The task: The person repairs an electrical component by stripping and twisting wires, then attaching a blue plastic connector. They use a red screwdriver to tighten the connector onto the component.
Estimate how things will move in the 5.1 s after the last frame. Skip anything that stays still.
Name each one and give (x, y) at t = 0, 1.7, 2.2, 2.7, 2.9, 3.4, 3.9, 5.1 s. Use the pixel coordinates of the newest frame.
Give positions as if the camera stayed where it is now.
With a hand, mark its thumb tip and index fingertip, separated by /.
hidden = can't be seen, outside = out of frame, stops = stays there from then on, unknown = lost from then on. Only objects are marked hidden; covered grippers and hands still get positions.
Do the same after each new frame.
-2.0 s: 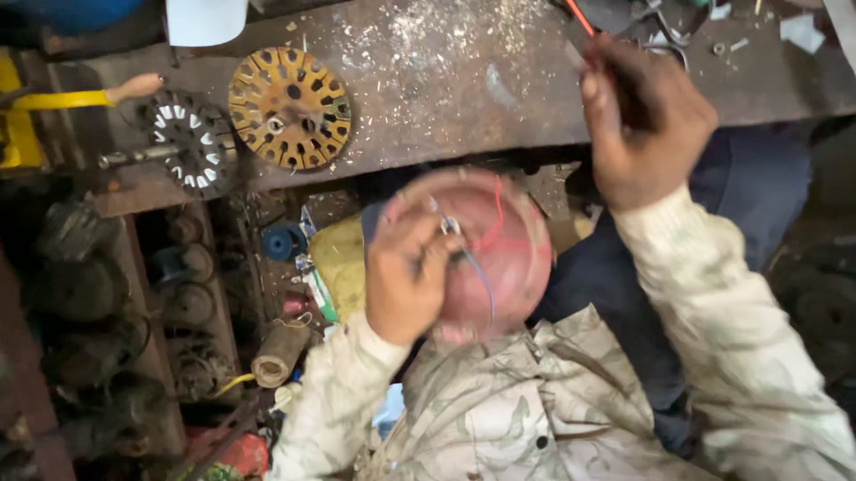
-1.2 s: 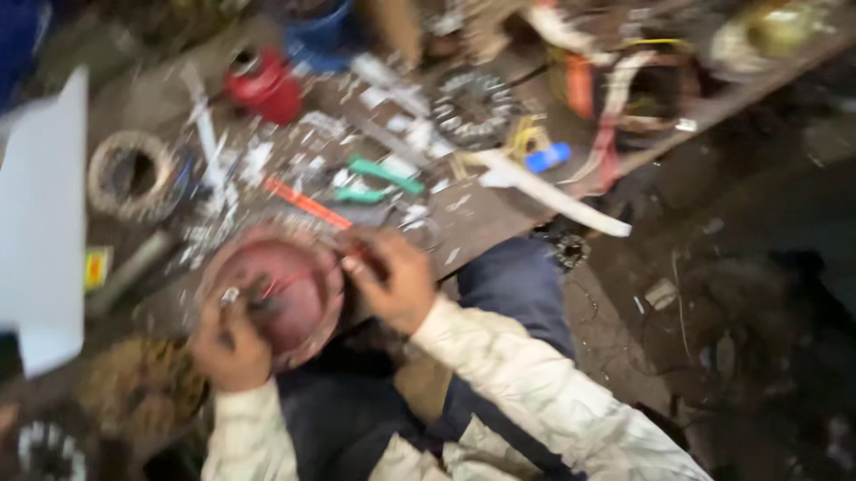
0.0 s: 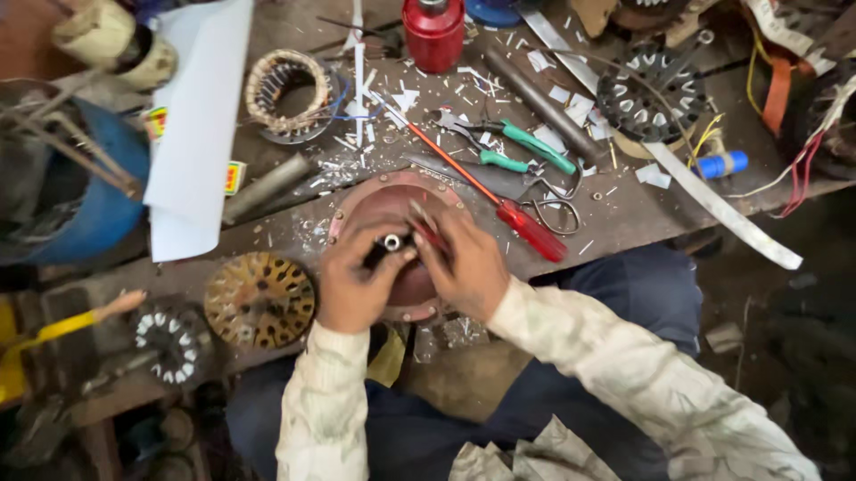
round pink motor housing with shaft and leads: (399, 244) (333, 236) stops
red-handled cutting pliers: (429, 231) (421, 143) stops
coil of orange wire: hidden hidden hidden hidden hidden (405, 215) (415, 245) (427, 237)
left hand: (405, 250)/(398, 227) (353, 264)/(349, 199) (332, 255)/(334, 209) (327, 260)/(338, 216) (317, 277)/(323, 236) (386, 264)/(367, 220) (379, 246)/(376, 232) (385, 258)/(388, 239)

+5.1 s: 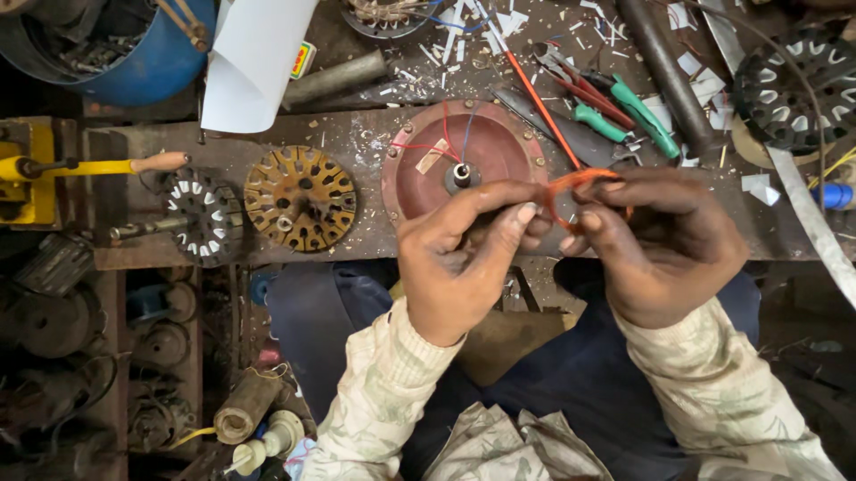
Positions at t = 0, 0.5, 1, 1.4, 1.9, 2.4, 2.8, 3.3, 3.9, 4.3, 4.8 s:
coil of orange wire: (578, 199) (549, 206) (543, 235) (534, 240) (517, 240) (411, 214) (410, 224) (516, 278) (500, 292) (511, 284) (526, 272)
left hand: (519, 209)/(528, 188) (503, 219)/(492, 191) (502, 207)/(494, 189) (510, 217)/(511, 202) (497, 228)/(508, 188) (392, 189)/(384, 160) (373, 206)/(364, 167) (515, 265)/(530, 212) (547, 285)/(533, 270) (515, 318)/(499, 269) (557, 295)/(527, 209)
right hand: (595, 208)/(616, 193) (567, 208)/(592, 191) (573, 226)/(556, 199) (567, 259)/(548, 244) (536, 238)/(538, 213) (532, 337)/(513, 329) (606, 276)/(596, 278) (627, 243)/(600, 224) (711, 232)/(698, 217) (775, 256)/(757, 245) (851, 186)/(830, 176)

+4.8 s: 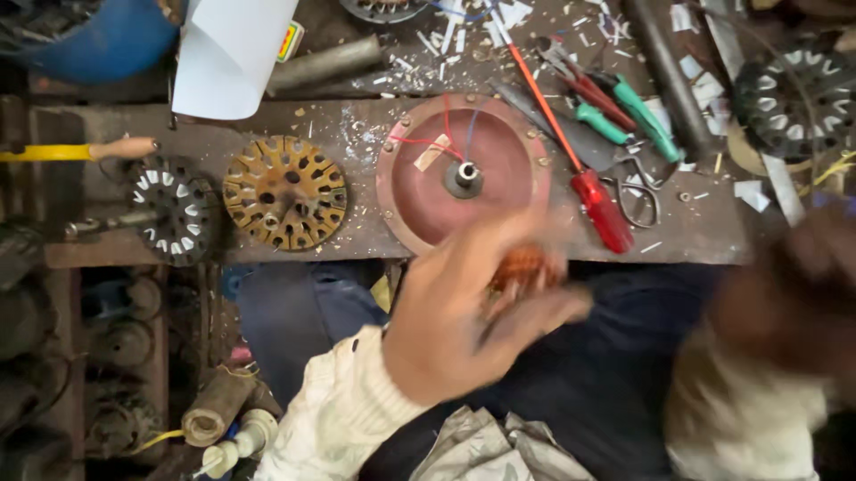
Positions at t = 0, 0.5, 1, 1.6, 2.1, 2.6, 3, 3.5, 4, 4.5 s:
coil of orange wire: (522, 273) (581, 134) (577, 152) stops
thin copper wire strand: hidden hidden (532, 204) (473, 203) (474, 204) (501, 195) (497, 216) (496, 209) (491, 209) (498, 161)
left hand: (557, 299)/(530, 207) (648, 213)/(653, 167) (485, 227)/(486, 215) (459, 205)/(462, 189) (453, 203)/(452, 199) (470, 217)/(464, 186) (490, 223)/(488, 203) (487, 219)/(485, 204) (477, 214)/(475, 200) (468, 180)/(454, 160)
right hand: (851, 197)/(830, 186) (696, 140)/(697, 123) (642, 183)/(636, 177) (474, 223)/(492, 171) (498, 208)/(497, 196) (522, 193)/(525, 192) (500, 220)/(506, 215) (506, 213)/(512, 204) (506, 213)/(512, 204) (524, 176)/(525, 164)

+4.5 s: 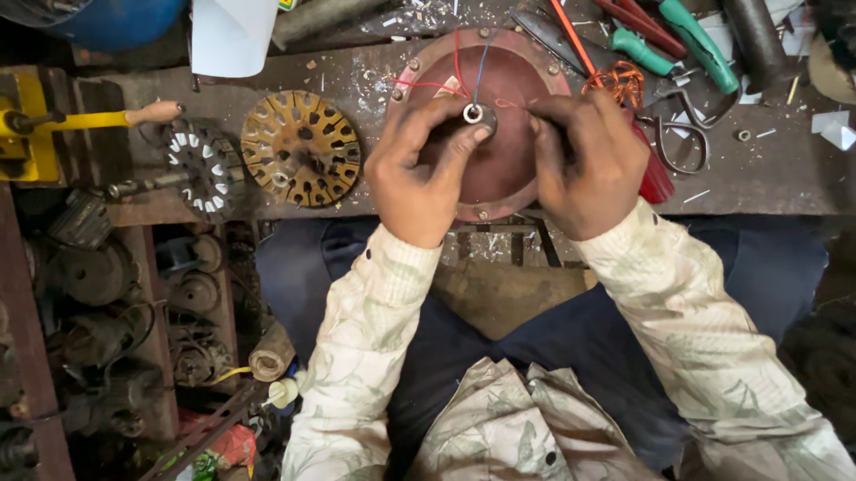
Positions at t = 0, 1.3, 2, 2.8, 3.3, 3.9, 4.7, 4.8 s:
round pink motor housing with shaft and leads: (480, 124) (492, 117) (490, 114) (497, 114) (487, 115) (484, 119) (480, 128) (482, 127)
thin copper wire strand: (511, 104) (496, 128) (486, 127) (477, 129) (471, 130) (466, 132) stops
left hand: (477, 131)/(458, 107) (469, 123)/(465, 103) (467, 122)/(462, 93) (482, 115)/(474, 97) (457, 137)/(441, 135) (464, 139)/(461, 113) (437, 128)/(434, 121) (444, 131)/(444, 120)
right hand: (543, 121)/(542, 105) (505, 137)/(516, 129) (494, 138)/(502, 122) (491, 136)/(511, 119) (489, 130)/(500, 119) (482, 131)/(509, 122) stops

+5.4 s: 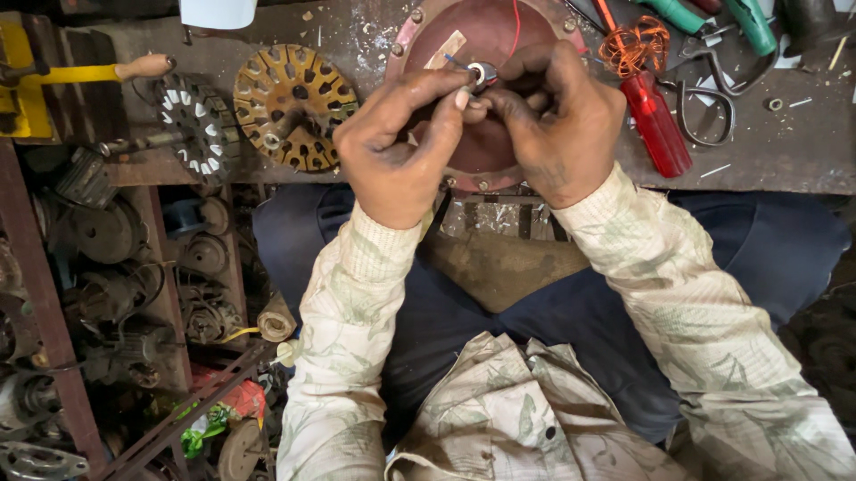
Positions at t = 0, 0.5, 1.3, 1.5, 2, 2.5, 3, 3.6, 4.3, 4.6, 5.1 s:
thin copper wire strand: (475, 94) (472, 92) (460, 74) hidden hidden hidden hidden hidden hidden hidden hidden
left hand: (453, 98)/(455, 74) (451, 104)/(454, 76) (441, 91)/(432, 56) (439, 84)/(439, 62) (461, 66)/(444, 46) (450, 86)/(450, 61) (462, 71)/(451, 45) (471, 83)/(457, 81) (459, 84)/(453, 57) (467, 82)/(454, 61) (467, 89)/(470, 94)

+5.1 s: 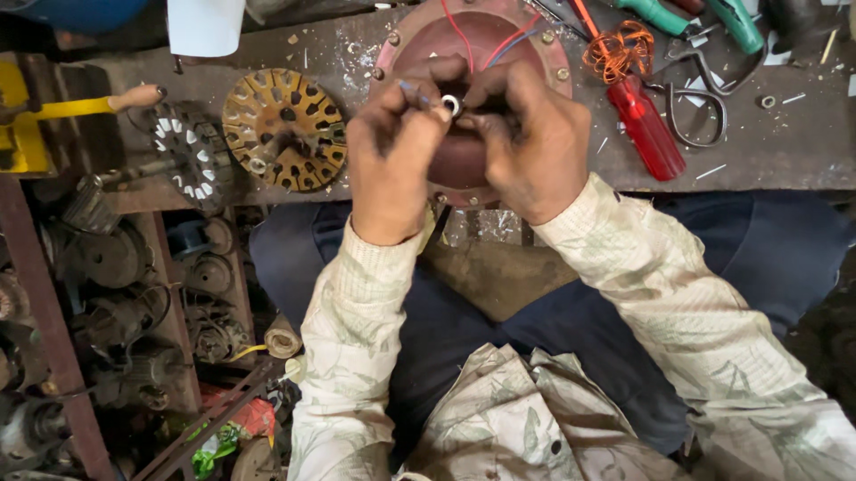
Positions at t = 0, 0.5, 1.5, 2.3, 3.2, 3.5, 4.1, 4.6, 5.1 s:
left hand: (441, 109)/(443, 112) (450, 123)/(436, 107) (436, 110)/(428, 107) (422, 84)/(411, 73) (426, 94)/(411, 90) (434, 98)/(424, 80) (425, 111)/(420, 98) (414, 103)/(428, 78) (422, 106)/(424, 115)
right hand: (482, 111)/(484, 97) (503, 119)/(492, 108) (477, 115)/(486, 92) (468, 101)/(506, 82) (469, 99)/(501, 82) (471, 100)/(500, 82) (473, 112)/(494, 92) (476, 111)/(493, 88) (483, 121)/(491, 96)

